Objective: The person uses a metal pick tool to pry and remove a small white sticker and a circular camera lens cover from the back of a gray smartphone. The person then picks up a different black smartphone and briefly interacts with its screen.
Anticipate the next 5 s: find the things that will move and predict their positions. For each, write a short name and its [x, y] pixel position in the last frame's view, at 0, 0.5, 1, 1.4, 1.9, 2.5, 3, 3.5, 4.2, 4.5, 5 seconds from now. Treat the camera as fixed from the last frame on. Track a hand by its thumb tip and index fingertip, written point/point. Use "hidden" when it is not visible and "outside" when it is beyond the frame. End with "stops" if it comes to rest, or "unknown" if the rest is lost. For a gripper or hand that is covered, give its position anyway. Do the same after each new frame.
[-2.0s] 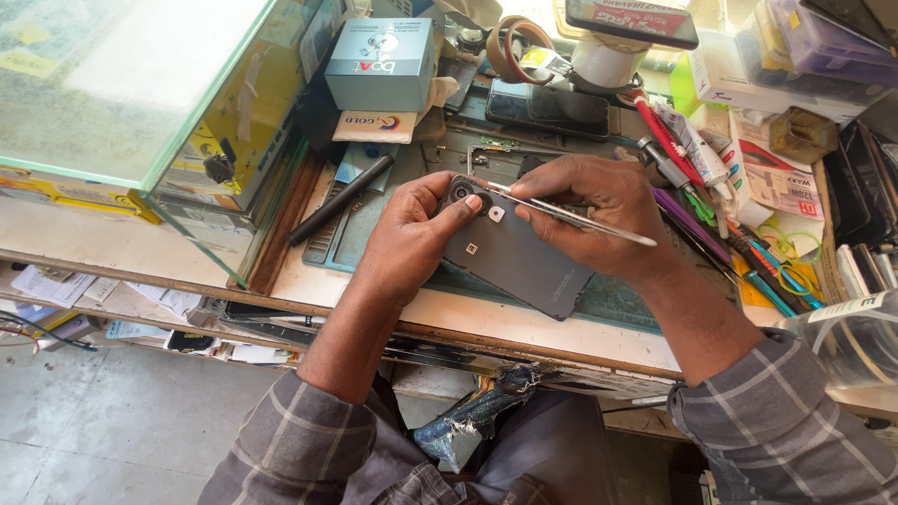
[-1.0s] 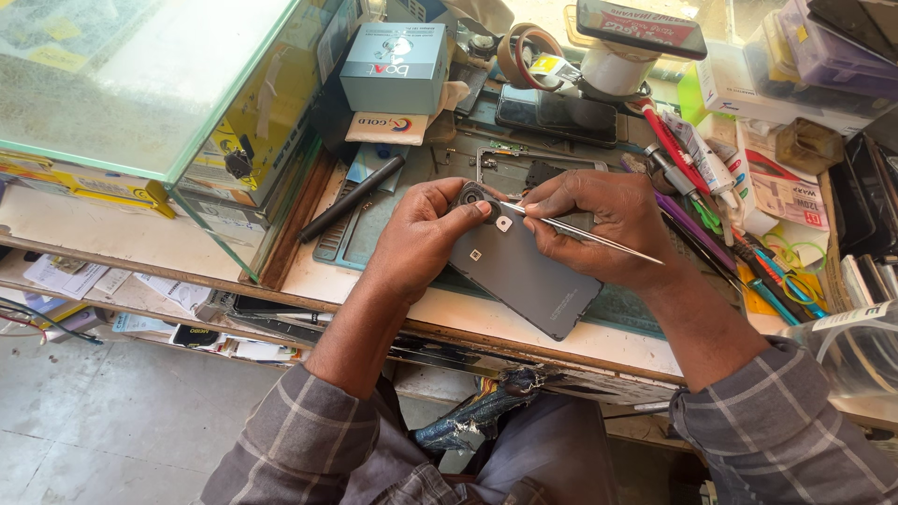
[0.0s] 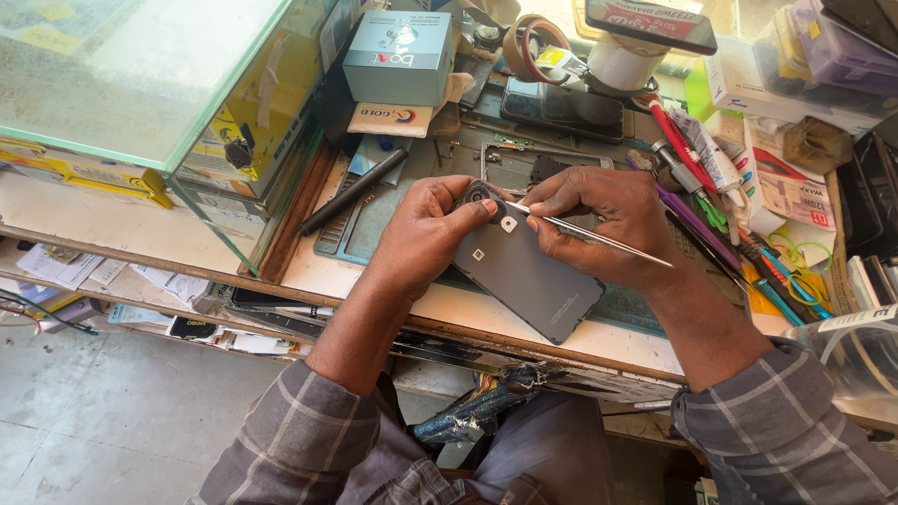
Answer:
gray smartphone back cover: [525, 265] [523, 266] [521, 266] [521, 267] [523, 266] [522, 268] [524, 269] [519, 275] [517, 286] [515, 289] [515, 298]
metal tweezers: [589, 234] [581, 234] [584, 237] [574, 237] [585, 231] [575, 238] [595, 224] [618, 193] [597, 184] [583, 198] [577, 207]
left hand: [494, 204]/[511, 204] [494, 203]/[510, 203] [493, 206]/[509, 205] [491, 205]/[506, 204] [491, 204]/[507, 206] [494, 206]/[507, 204] [494, 209]/[511, 208] [498, 215]/[513, 212] [502, 225]/[517, 219] [502, 227]/[518, 218] [503, 234]/[515, 228]
right hand: [533, 223]/[544, 212] [530, 221]/[533, 207] [528, 223]/[538, 212] [522, 221]/[528, 210] [528, 218]/[536, 208] [522, 218]/[527, 208] [532, 214]/[540, 199] [555, 188]/[553, 164] [553, 204]/[543, 177] [543, 225]/[534, 200] [544, 228]/[536, 211]

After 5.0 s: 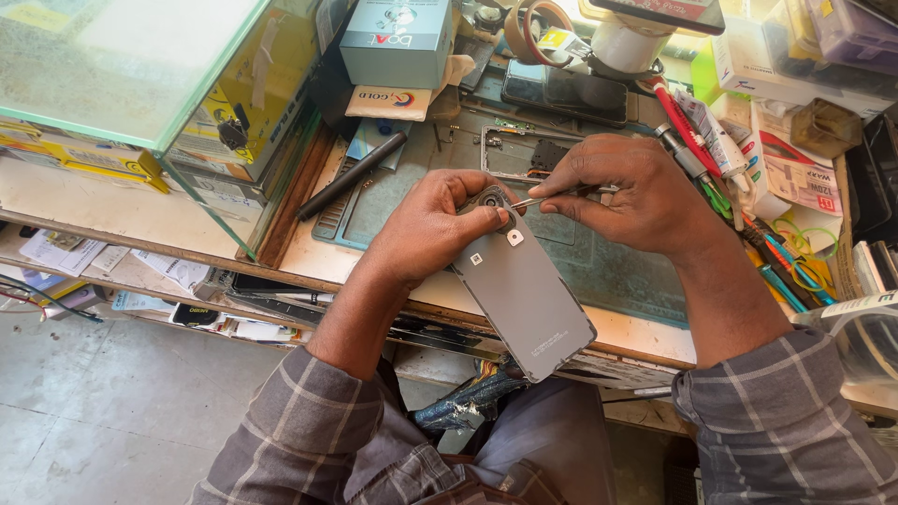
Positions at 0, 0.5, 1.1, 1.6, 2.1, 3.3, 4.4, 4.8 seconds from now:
gray smartphone back cover: [516, 285] [511, 291] [507, 298] [506, 296] [505, 297] stops
left hand: [504, 219]/[517, 213] [506, 225]/[517, 220] [505, 233]/[516, 230] [506, 233]/[516, 226] [508, 236]/[516, 231] [509, 237]/[513, 233] [509, 241]/[521, 222] [511, 243]/[521, 219]
right hand: [547, 213]/[539, 195] [542, 212]/[544, 198] [547, 227]/[544, 207] stops

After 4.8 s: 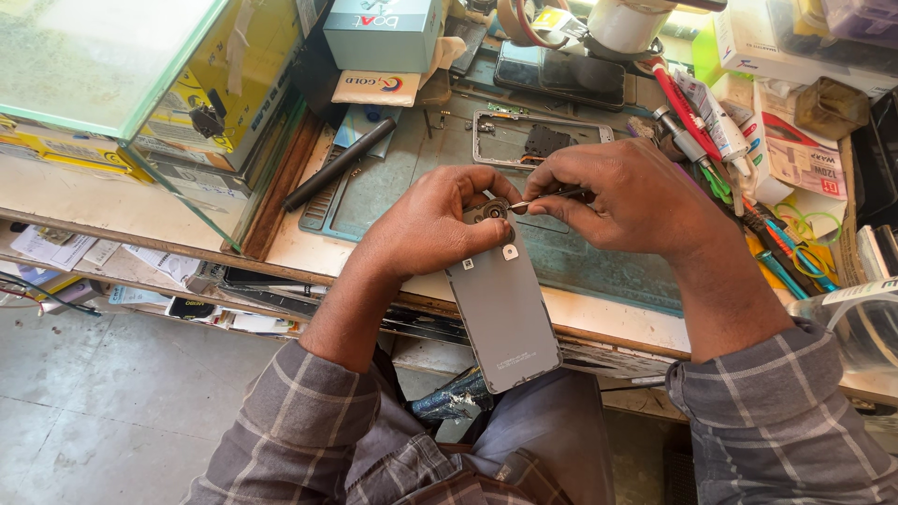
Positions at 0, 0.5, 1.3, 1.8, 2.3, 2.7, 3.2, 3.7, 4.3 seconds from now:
left hand: [507, 232]/[517, 207] [511, 231]/[515, 211] [503, 243]/[508, 220] [505, 241]/[509, 223] [507, 244]/[510, 228] [510, 243]/[515, 228] [507, 242]/[514, 225] [507, 233]/[514, 221] [508, 223]/[512, 216]
right hand: [537, 214]/[534, 192] [546, 200]/[531, 187] [542, 213]/[537, 196] [541, 211]/[534, 197] [537, 218]/[535, 198] [538, 213]/[536, 199] [543, 212]/[550, 185] [549, 217]/[557, 185] [551, 208]/[548, 187]

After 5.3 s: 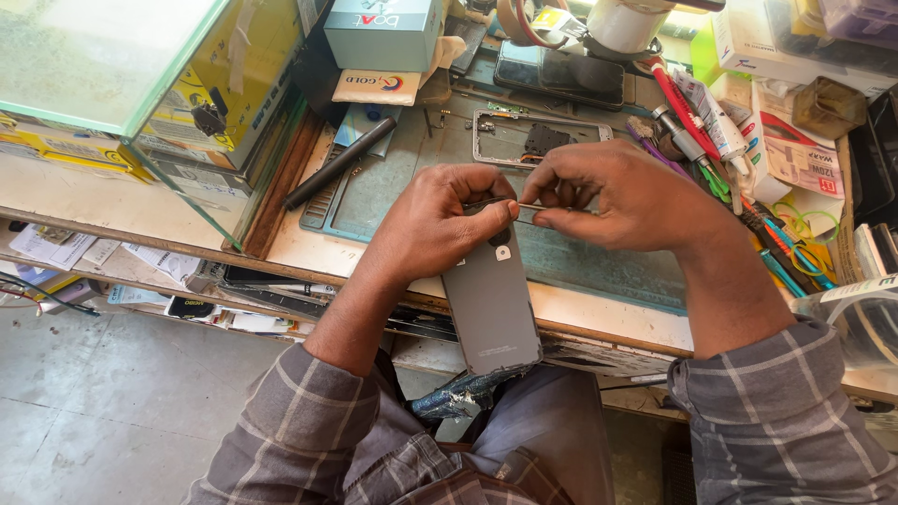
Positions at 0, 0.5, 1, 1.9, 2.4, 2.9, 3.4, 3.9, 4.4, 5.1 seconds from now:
gray smartphone back cover: [490, 288] [490, 278] [487, 283] [494, 278] [499, 289] [495, 294] [487, 301] stops
metal tweezers: [588, 212] [599, 171] [595, 197] [617, 178] [578, 180] [575, 184] [577, 191] [580, 201] [581, 202] [584, 212]
left hand: [515, 207]/[509, 213] [502, 194]/[498, 204] [511, 206]/[509, 189] [508, 204]/[508, 193] [524, 225]/[525, 174] [525, 229]/[525, 170] [527, 240]/[527, 165] stops
right hand: [541, 225]/[531, 202] [585, 194]/[577, 176] [548, 210]/[546, 183] [566, 196]/[570, 172] [561, 209]/[552, 180] [555, 212]/[543, 191] [551, 215]/[545, 197] [551, 232]/[545, 205] [552, 223]/[544, 210] [549, 238]/[535, 209]

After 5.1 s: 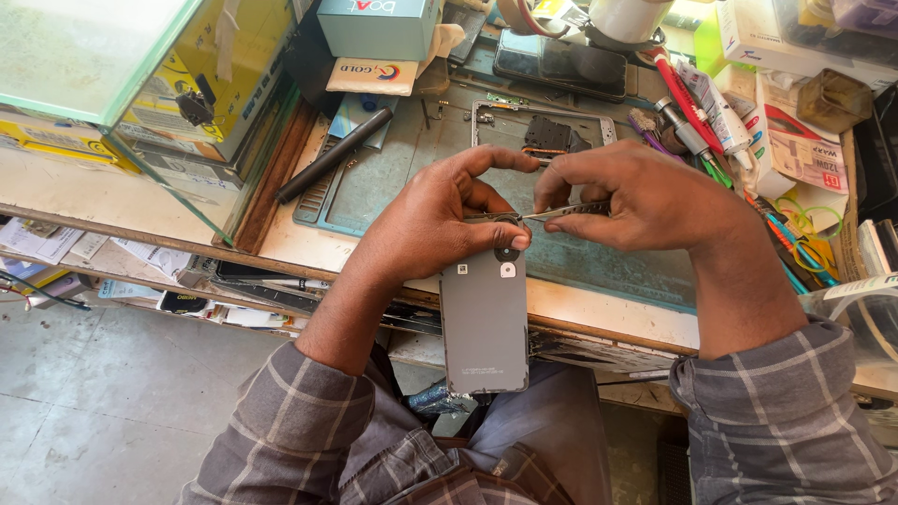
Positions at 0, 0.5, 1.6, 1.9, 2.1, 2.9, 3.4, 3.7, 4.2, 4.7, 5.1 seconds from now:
gray smartphone back cover: [484, 303] [483, 306] [484, 304] [482, 304] [478, 310] [473, 325] [485, 314] [489, 239] [473, 187] [478, 175] [477, 172]
metal tweezers: [589, 208] [587, 197] [589, 198] [590, 202] [585, 202] [592, 219] [608, 210] [628, 163] [632, 169] [623, 178] [621, 178]
left hand: [530, 242]/[534, 162] [531, 247]/[534, 163] [530, 246]/[536, 162] [533, 248]/[537, 161] [533, 254]/[537, 161] [534, 275]/[551, 161] [543, 263]/[538, 144] [524, 194]/[502, 122] [513, 168]/[484, 114] [536, 207]/[521, 97] [533, 208]/[518, 93]
right hand: [553, 234]/[539, 204] [556, 223]/[547, 207] [555, 224]/[544, 209] [548, 216]/[537, 213] [551, 239]/[541, 212] [554, 235]/[542, 234] [561, 239]/[546, 223] [575, 182]/[575, 168] [577, 179]/[581, 160] [569, 185]/[573, 177] [569, 199]/[568, 181]

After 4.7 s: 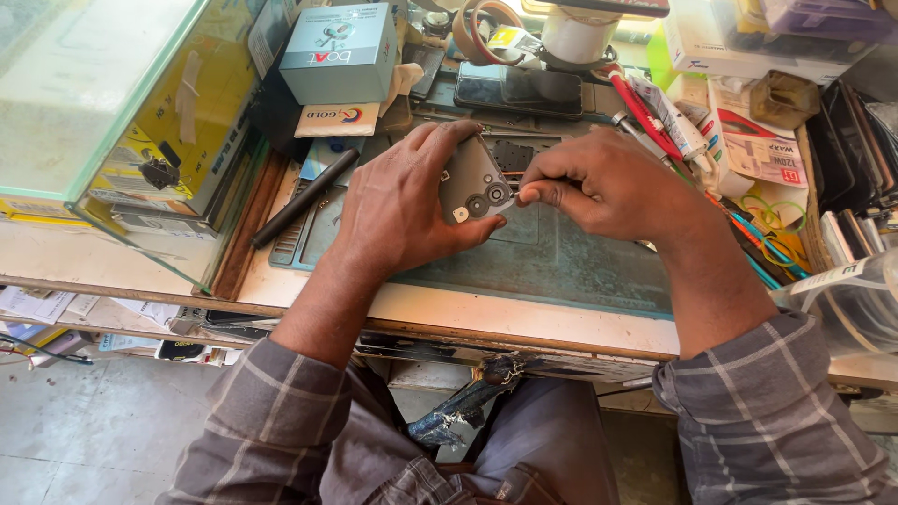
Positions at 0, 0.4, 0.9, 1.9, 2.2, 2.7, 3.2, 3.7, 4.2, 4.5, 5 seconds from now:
gray smartphone back cover: [438, 199] [438, 196] [426, 191] [440, 205] [443, 209] [483, 242] [471, 248] stops
metal tweezers: [575, 187] [575, 187] [617, 141] [565, 189] [597, 157] [583, 161] [566, 196] [570, 198] [561, 191] [562, 189] [567, 178]
left hand: [497, 224]/[468, 122] [495, 225]/[465, 119] [481, 212]/[447, 116] [491, 231]/[462, 127] [496, 239]/[472, 141] [520, 294]/[544, 181] [511, 230]/[498, 214] [439, 316]/[438, 313] [232, 427]/[223, 406] [212, 400]/[221, 377] [409, 278]/[415, 269]
right hand: [526, 199]/[530, 190] [528, 213]/[527, 194] [563, 159]/[561, 148] [529, 205]/[532, 184] [552, 169]/[559, 157] [534, 162]/[555, 161] [513, 232]/[521, 215] [516, 245]/[528, 224] [517, 227]/[525, 211] [518, 221]/[532, 202] [526, 205]/[535, 186]

